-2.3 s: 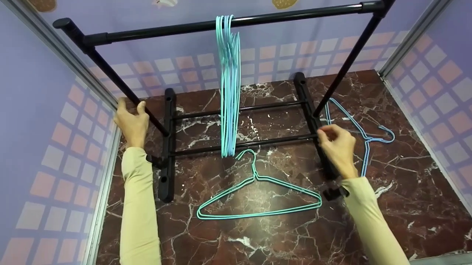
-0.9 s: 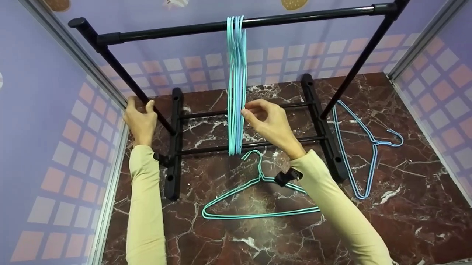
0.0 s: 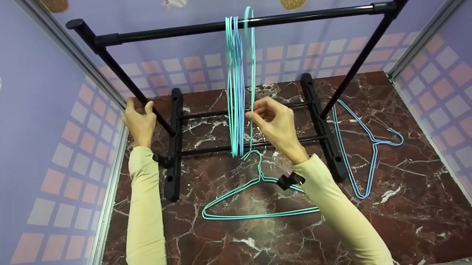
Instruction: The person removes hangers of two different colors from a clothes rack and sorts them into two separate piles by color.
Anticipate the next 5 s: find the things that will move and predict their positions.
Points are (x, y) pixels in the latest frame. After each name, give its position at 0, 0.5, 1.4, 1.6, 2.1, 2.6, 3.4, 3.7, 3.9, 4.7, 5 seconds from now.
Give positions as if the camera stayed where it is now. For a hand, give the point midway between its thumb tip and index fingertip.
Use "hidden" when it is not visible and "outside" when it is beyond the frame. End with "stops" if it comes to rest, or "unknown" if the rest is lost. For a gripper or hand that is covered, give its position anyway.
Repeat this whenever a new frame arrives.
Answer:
green wire hanger: (252, 85) (268, 96) (267, 137) (268, 143) (266, 167) (263, 195) (264, 200) stops
right hand: (247, 110) (263, 125) (290, 156) (294, 157) (297, 168) (292, 181) (291, 184) (291, 184) (290, 181) (264, 123) (253, 113)

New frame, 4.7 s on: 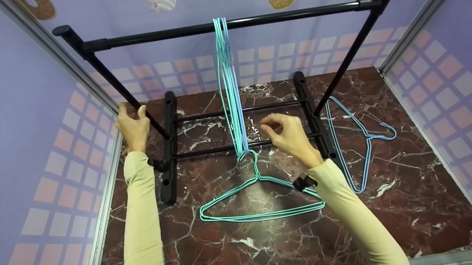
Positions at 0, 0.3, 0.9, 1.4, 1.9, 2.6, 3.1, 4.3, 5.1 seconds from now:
blue wire hanger: hidden hidden (234, 90) (240, 86) (253, 91) (266, 121) (281, 128) (357, 135) (361, 138)
right hand: (258, 123) (247, 112) (236, 107) (240, 106) (258, 119) (277, 139) (299, 146) (367, 165) (369, 160)

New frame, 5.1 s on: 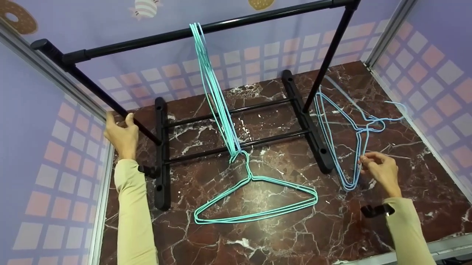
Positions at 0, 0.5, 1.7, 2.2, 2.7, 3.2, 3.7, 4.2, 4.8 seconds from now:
blue wire hanger: (347, 132) (343, 137) (337, 135) stops
blue wire hanger: hidden hidden hidden hidden hidden (220, 93) (225, 83) (254, 90) (281, 110)
right hand: (358, 154) (358, 154) (324, 131) (282, 113) (240, 103) (223, 112) (231, 111) (263, 123) (298, 136)

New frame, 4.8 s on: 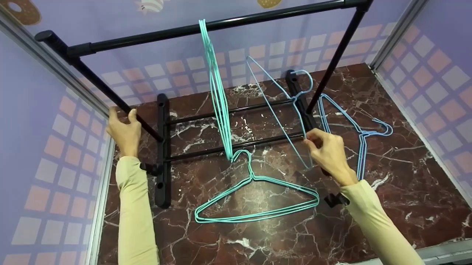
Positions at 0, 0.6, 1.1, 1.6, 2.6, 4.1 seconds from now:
blue wire hanger: (285, 110) (312, 115) (342, 124) (369, 124) (349, 138) (345, 139)
right hand: (303, 137) (335, 142) (356, 154) (371, 164) (364, 158) (308, 121)

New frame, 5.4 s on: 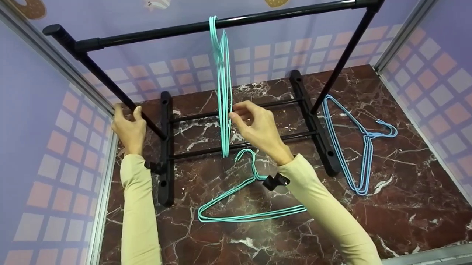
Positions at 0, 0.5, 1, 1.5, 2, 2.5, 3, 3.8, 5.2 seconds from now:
green wire hanger: (228, 92) (227, 92) (249, 86) (271, 121) (266, 132) (265, 148) (255, 172) (260, 198) (259, 200)
right hand: (229, 110) (224, 118) (249, 125) (281, 145) (293, 149) (299, 158) (291, 171) (295, 183) (290, 182)

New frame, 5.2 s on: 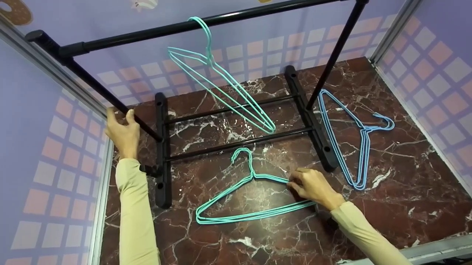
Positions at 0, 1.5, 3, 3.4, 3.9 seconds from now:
green wire hanger: (223, 87) (224, 85) (250, 80) (260, 86) (273, 111)
right hand: (287, 179) (264, 103) (285, 103) (293, 113) (308, 127)

